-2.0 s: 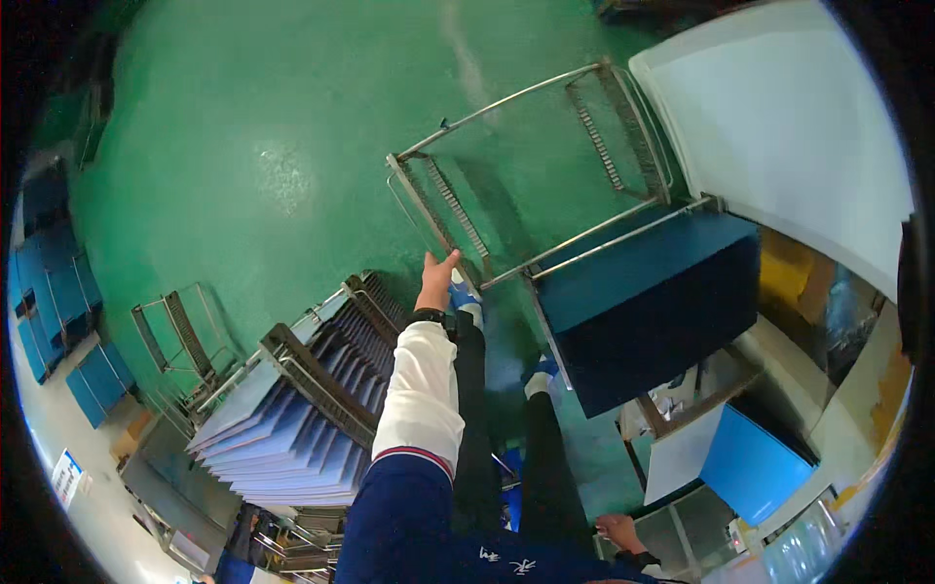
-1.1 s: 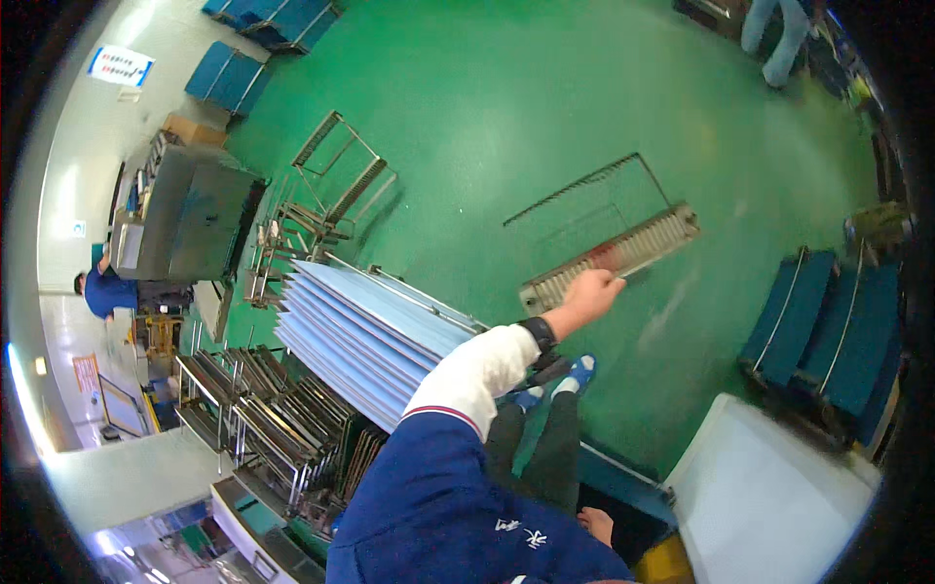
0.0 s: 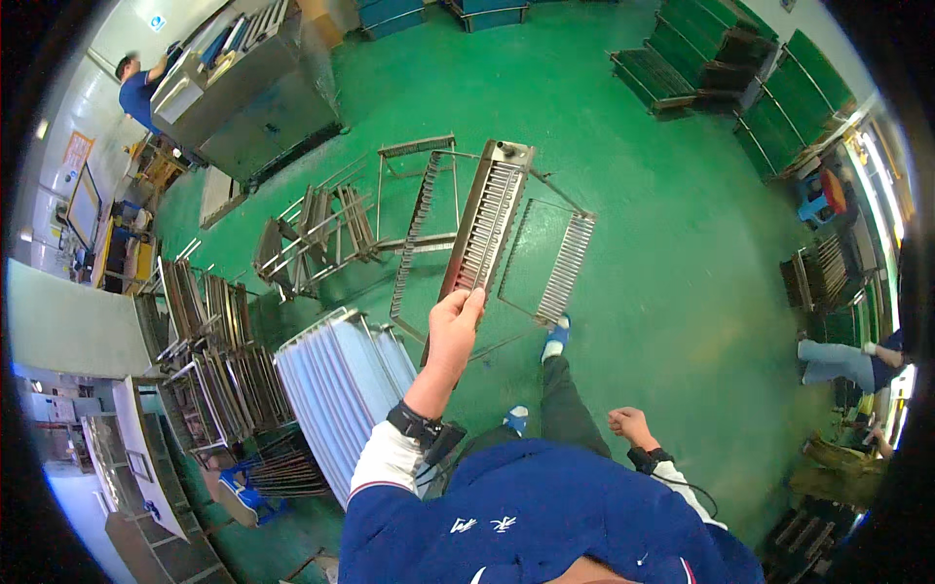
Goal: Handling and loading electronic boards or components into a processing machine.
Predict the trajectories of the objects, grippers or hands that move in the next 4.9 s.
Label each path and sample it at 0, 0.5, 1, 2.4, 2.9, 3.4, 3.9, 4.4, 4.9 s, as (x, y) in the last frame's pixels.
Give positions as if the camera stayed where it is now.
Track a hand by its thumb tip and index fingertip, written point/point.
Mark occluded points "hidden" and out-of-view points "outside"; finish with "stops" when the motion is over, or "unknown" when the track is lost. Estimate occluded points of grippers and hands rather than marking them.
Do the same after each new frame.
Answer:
empty slotted metal rack: (489, 248) (465, 127) (420, 117) (437, 137) (433, 153) (434, 170) (468, 170) (485, 160) (473, 169)
left hand: (478, 295)/(479, 315) (421, 131)/(410, 151) (423, 105)/(409, 117) (466, 221)/(463, 247) (467, 246)/(467, 259) (461, 238)/(461, 248) (456, 243)/(449, 250) (455, 230)/(450, 235) (454, 241)/(450, 247)
right hand: (612, 413)/(610, 416) (638, 266)/(636, 273) (644, 312)/(645, 319) (428, 69)/(441, 72) (427, 88)/(440, 92) (439, 105)/(448, 106) (519, 108)/(528, 113) (558, 102)/(568, 113) (528, 104)/(542, 115)

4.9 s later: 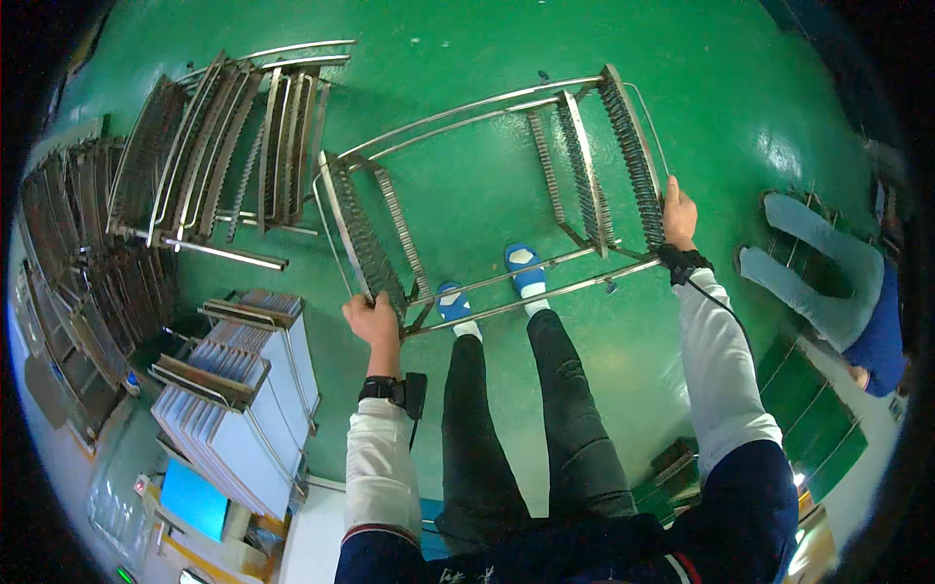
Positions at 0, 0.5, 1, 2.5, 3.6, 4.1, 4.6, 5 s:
empty slotted metal rack: (489, 204) (374, 352) stops
left hand: (382, 296)/(371, 303) (403, 347)/(386, 339) (418, 452)/(415, 449) (442, 496)/(446, 485) (447, 532)/(448, 517) (451, 556)/(450, 549) (469, 563)/(471, 556) (474, 574)/(477, 568)
right hand: (672, 177)/(667, 200) (681, 260)/(684, 259) (672, 304)/(676, 306) (284, 309)/(290, 293) (313, 483)/(311, 478) (357, 535)/(356, 532) (381, 561)/(380, 558) (370, 565)/(367, 558)

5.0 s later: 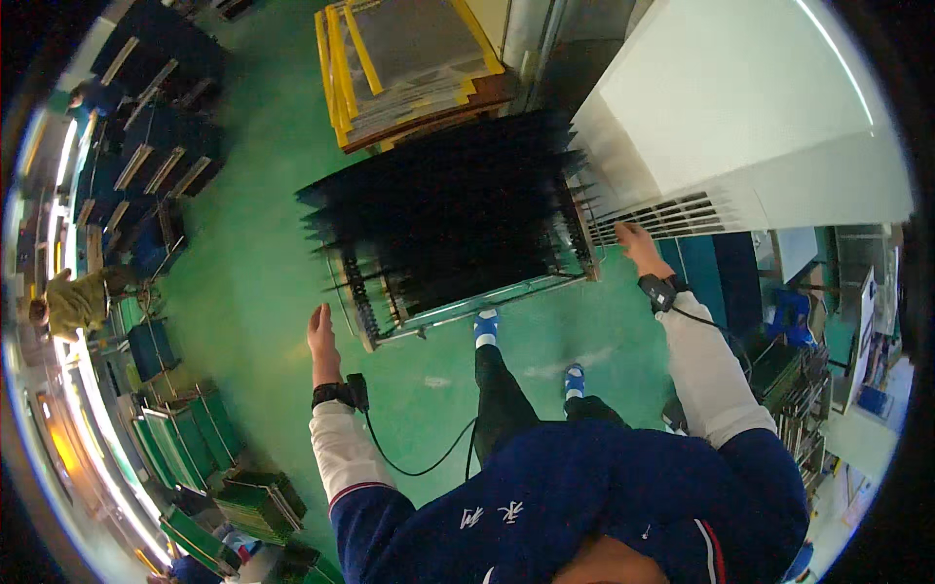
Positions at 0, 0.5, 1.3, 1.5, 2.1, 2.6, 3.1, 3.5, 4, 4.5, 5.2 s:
slotted metal board rack: (460, 263) (454, 256) (545, 375) (617, 410) (721, 386) (752, 300) (746, 285) stops
left hand: (325, 309)/(324, 309) (321, 285)/(331, 279) (379, 377)/(384, 377) (479, 390)/(484, 373) (706, 292)/(701, 294) (741, 205)/(738, 209) (715, 185)/(711, 187) (755, 231)/(740, 222) (788, 315)/(779, 299) (785, 316)/(782, 300) (784, 312)/(775, 307)
right hand: (617, 226)/(615, 228) (590, 229)/(582, 221) (663, 358)/(654, 370) (703, 418)/(691, 422) (731, 467)/(724, 466) (760, 394)/(754, 389) (767, 371)/(760, 368) (764, 372)/(754, 368) (806, 357)/(806, 354) (807, 308)/(810, 294) (803, 295)/(803, 286)

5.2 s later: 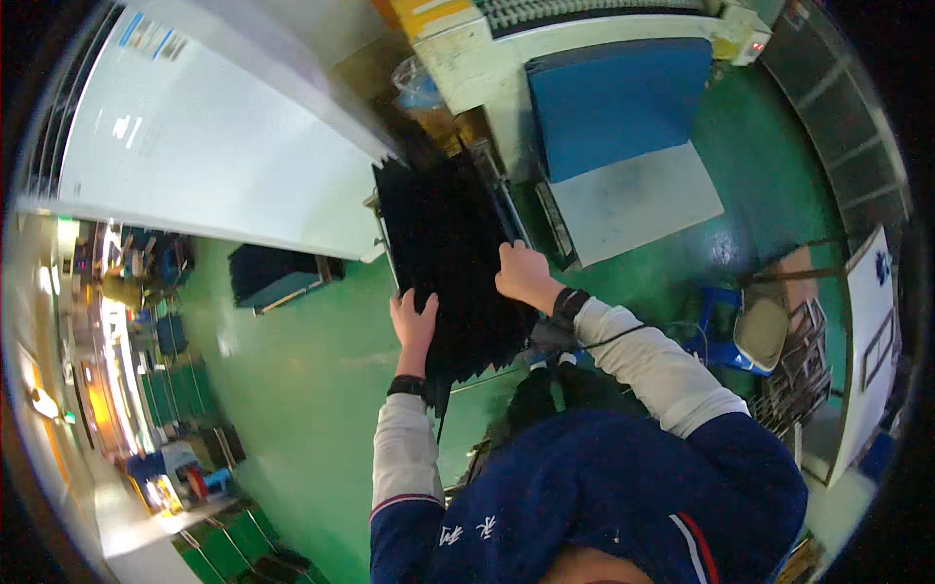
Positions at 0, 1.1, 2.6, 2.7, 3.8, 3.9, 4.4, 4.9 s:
bunch of blue panels: (489, 263) (583, 185) (614, 109) stops
green circuit board: hidden hidden hidden hidden (663, 397) (663, 394) (682, 404) (775, 264)
left hand: (434, 297)/(412, 289) (435, 293)/(417, 287) (413, 292)/(393, 300) (412, 297)/(393, 304) (345, 291)/(342, 280) (344, 290)/(340, 281) (354, 282)/(352, 279) (402, 289)/(391, 287)
right hand: (504, 271)/(510, 256) (620, 166)/(638, 162) (685, 94)/(682, 93) (695, 130)/(693, 131) (646, 409)/(648, 416) (644, 405)/(646, 412) (670, 425)/(670, 430) (800, 360)/(798, 356)

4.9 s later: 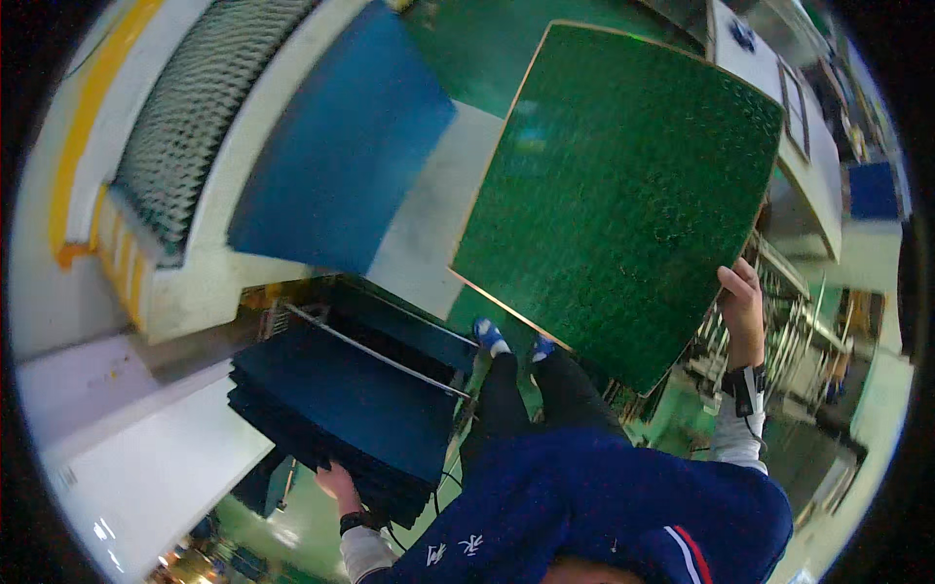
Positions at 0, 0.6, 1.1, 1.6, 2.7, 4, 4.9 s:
green circuit board: (621, 197) (239, 75) (188, 80) (162, 85) stops
bunch of blue panels: hidden hidden hidden (347, 396) (337, 361) (380, 210) (364, 172)
bunch of blue panels: hidden hidden hidden (335, 431) (329, 412) (336, 419) (323, 440)
left hand: (331, 460)/(325, 462) (342, 458)/(335, 465) (346, 460)/(341, 468) (340, 452)/(338, 458) (333, 444)/(333, 441) (334, 442)/(331, 451) (320, 469)/(325, 481)
right hand: (722, 270)/(718, 266) (283, 48)/(294, 53) (191, 97)/(207, 105) (334, 413)/(329, 387) (334, 415)/(338, 404) (380, 174)/(370, 161) (345, 108)/(337, 106)

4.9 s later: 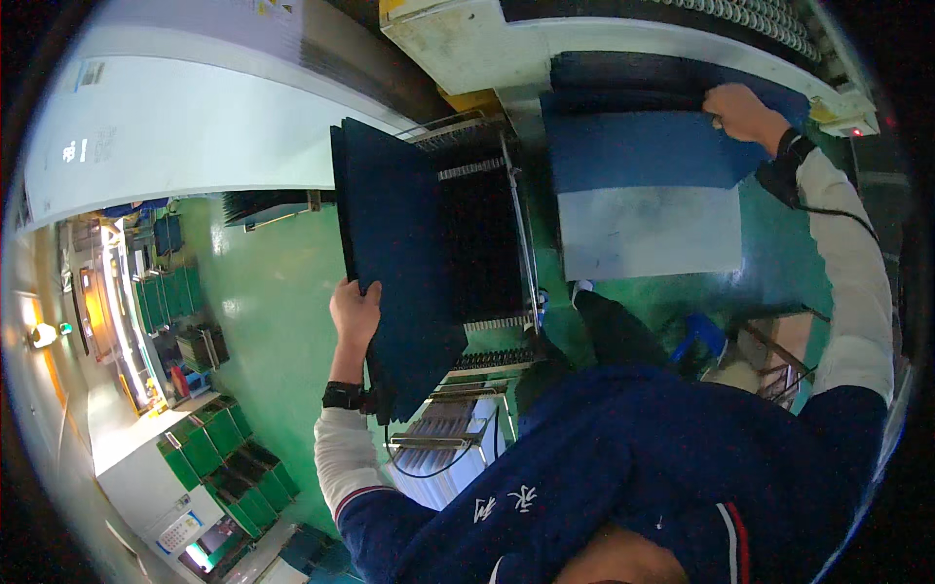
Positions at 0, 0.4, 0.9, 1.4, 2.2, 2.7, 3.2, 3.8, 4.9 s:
slotted metal board rack: (460, 248) (460, 248) (462, 239) (464, 249) (550, 332) stops
bunch of blue panels: (397, 263) (394, 256) (399, 252) (372, 271) (297, 321) (598, 273) (690, 153) (689, 137) (689, 137)
left hand: (376, 287)/(366, 298) (378, 277)/(366, 287) (380, 274)/(370, 285) (357, 296)/(346, 307) (268, 427)/(259, 415) (504, 387)/(496, 365) (682, 149)/(673, 125) (677, 106)/(684, 85) (586, 344)/(581, 328)
right hand: (719, 123)/(716, 113) (706, 107)/(702, 99) (524, 293)/(530, 281) (514, 296)/(520, 295) (547, 300)/(561, 300) (623, 332)/(622, 337) (658, 397)/(655, 398) (618, 414)/(623, 415) (597, 454)/(598, 452)

